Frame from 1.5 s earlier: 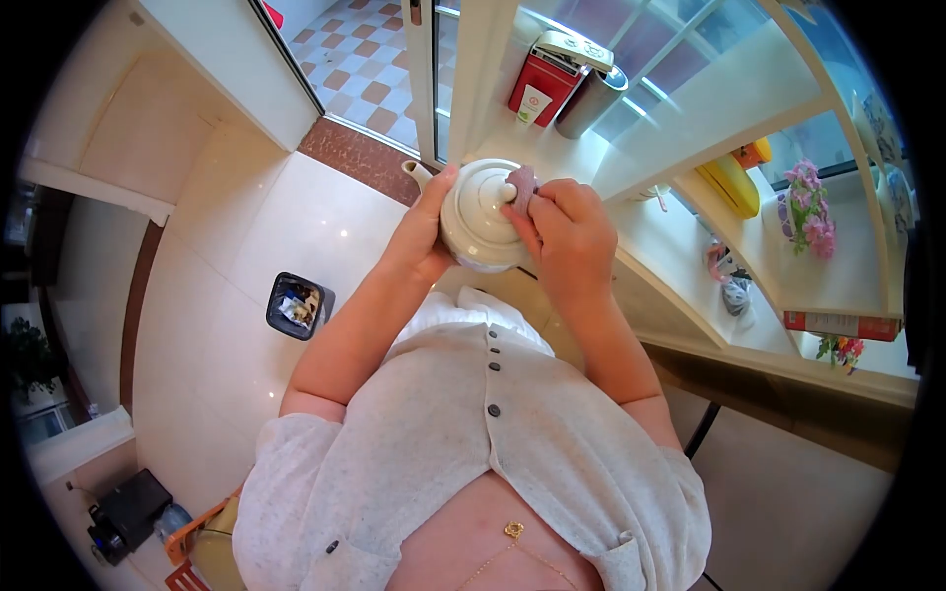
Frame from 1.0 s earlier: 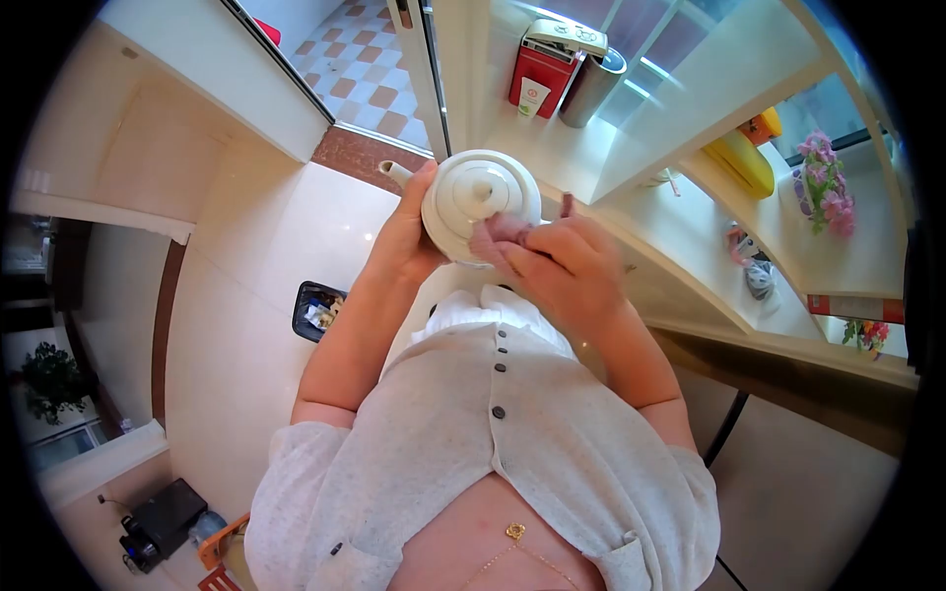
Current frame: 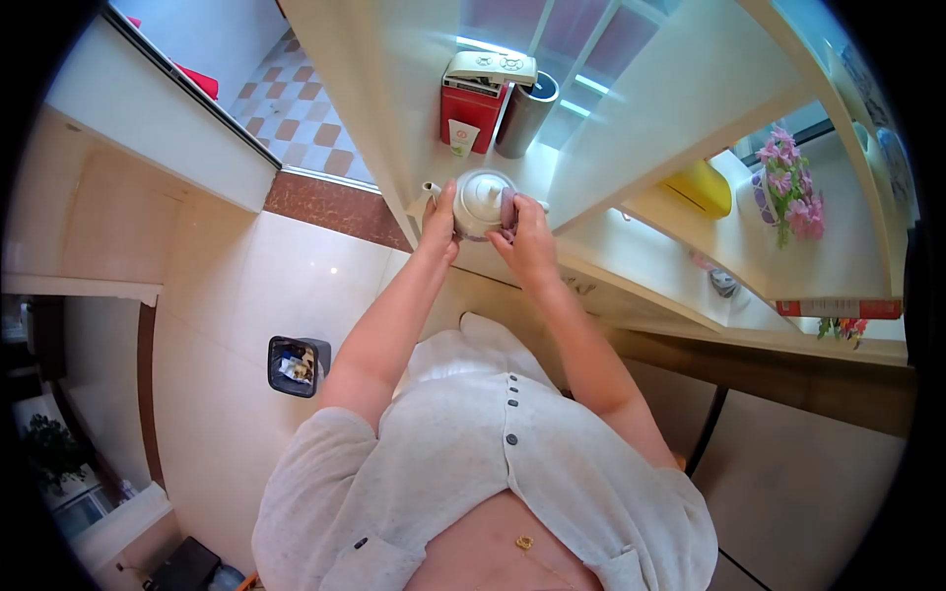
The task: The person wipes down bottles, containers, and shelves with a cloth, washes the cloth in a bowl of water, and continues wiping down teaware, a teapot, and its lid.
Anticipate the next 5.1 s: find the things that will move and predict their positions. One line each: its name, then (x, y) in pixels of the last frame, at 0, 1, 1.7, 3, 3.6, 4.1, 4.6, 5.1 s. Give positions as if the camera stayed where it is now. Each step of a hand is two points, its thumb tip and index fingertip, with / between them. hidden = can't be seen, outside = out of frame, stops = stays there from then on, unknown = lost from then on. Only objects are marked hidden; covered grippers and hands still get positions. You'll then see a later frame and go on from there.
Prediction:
white ceramic teapot: (483, 207) (486, 180) stops
white teapot lid: (485, 197) (489, 170) (499, 155) (318, 300) (370, 299) (374, 281) (374, 289) (387, 289)
mauve cleaning cloth: (508, 208) (505, 172) (522, 158) (325, 308) (353, 279) (411, 290) (416, 298) (420, 294)
left hand: (448, 180)/(457, 185) (452, 164)/(456, 172) (454, 171)/(451, 179) (279, 295)/(319, 267) (336, 259)/(375, 251) (332, 247)/(371, 237) (336, 258)/(375, 249) (348, 259)/(387, 251)
right hand: (490, 234)/(515, 196) (492, 176)/(508, 158) (509, 154)/(520, 152) (330, 321)/(319, 309) (375, 301)/(357, 291) (386, 294)/(393, 269) (384, 297)/(410, 277) (382, 298)/(414, 287)

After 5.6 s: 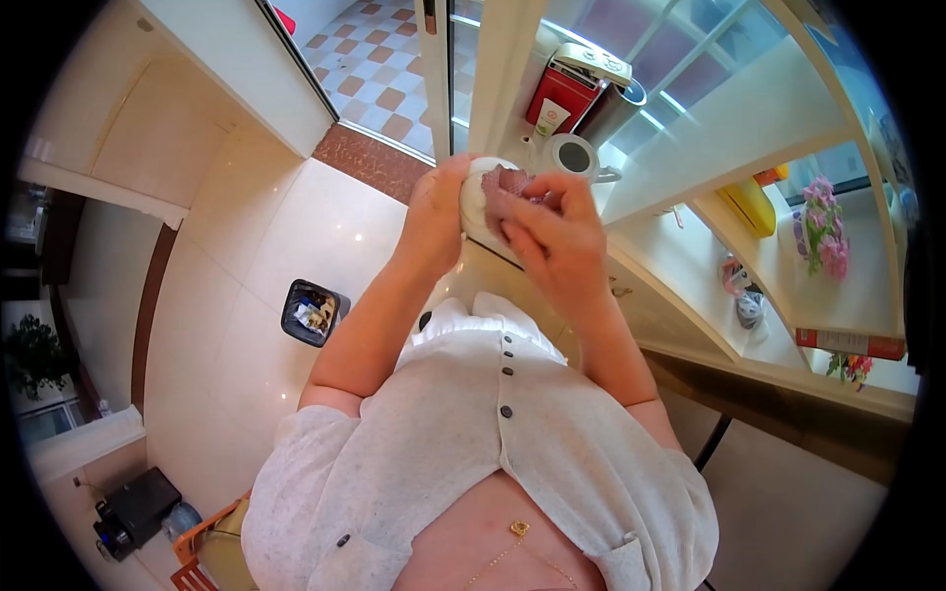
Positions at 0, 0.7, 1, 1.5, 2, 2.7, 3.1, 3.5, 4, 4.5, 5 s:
white teapot lid: (489, 195) (499, 214) (498, 219) (495, 196) (502, 194) (512, 193) (521, 203) (535, 234) (512, 216) (499, 211) (503, 207)
mauve cleaning cloth: (511, 197) (509, 220) (513, 220) (545, 220) (524, 193) (513, 232) (586, 225) (550, 198) (527, 187) (509, 184) (564, 212)
left hand: (460, 156)/(500, 166) (481, 177)/(506, 191) (481, 179)/(507, 196) (455, 155)/(490, 164) (467, 157)/(502, 165) (474, 152)/(508, 164) (479, 156)/(516, 163) (513, 186)/(538, 189) (503, 159)/(538, 164) (484, 161)/(513, 158) (492, 172)/(515, 181)
right hand: (508, 222)/(510, 199) (503, 228)/(515, 213) (498, 237)/(505, 222) (557, 174)/(549, 182) (509, 215)/(519, 200) (501, 254)/(509, 241) (585, 219)/(598, 201) (568, 190)/(561, 192) (538, 219)/(533, 178) (522, 207)/(516, 165) (608, 174)/(568, 170)

